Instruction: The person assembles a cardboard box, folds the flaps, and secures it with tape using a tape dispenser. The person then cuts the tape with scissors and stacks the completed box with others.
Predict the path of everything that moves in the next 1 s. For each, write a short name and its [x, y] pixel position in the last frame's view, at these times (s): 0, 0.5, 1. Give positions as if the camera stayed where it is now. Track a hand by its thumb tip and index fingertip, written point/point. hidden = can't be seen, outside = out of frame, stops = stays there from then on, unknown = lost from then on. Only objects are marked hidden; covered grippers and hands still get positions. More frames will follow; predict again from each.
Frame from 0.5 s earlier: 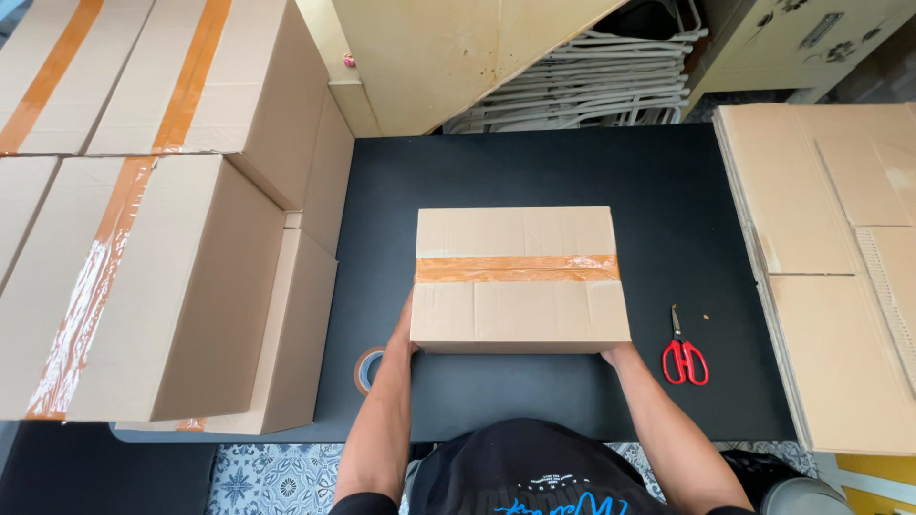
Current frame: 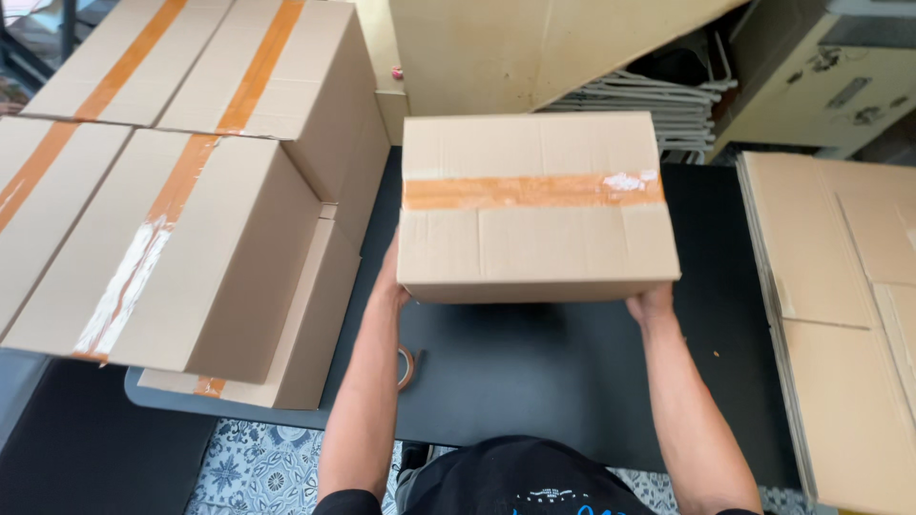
taped cardboard box: [534, 207] [383, 89] [96, 48]
left hand: [352, 235]/[373, 232] [200, 185]/[230, 178] outside
right hand: [676, 237]/[614, 213] [534, 159]/[513, 132] [292, 84]/[295, 37]

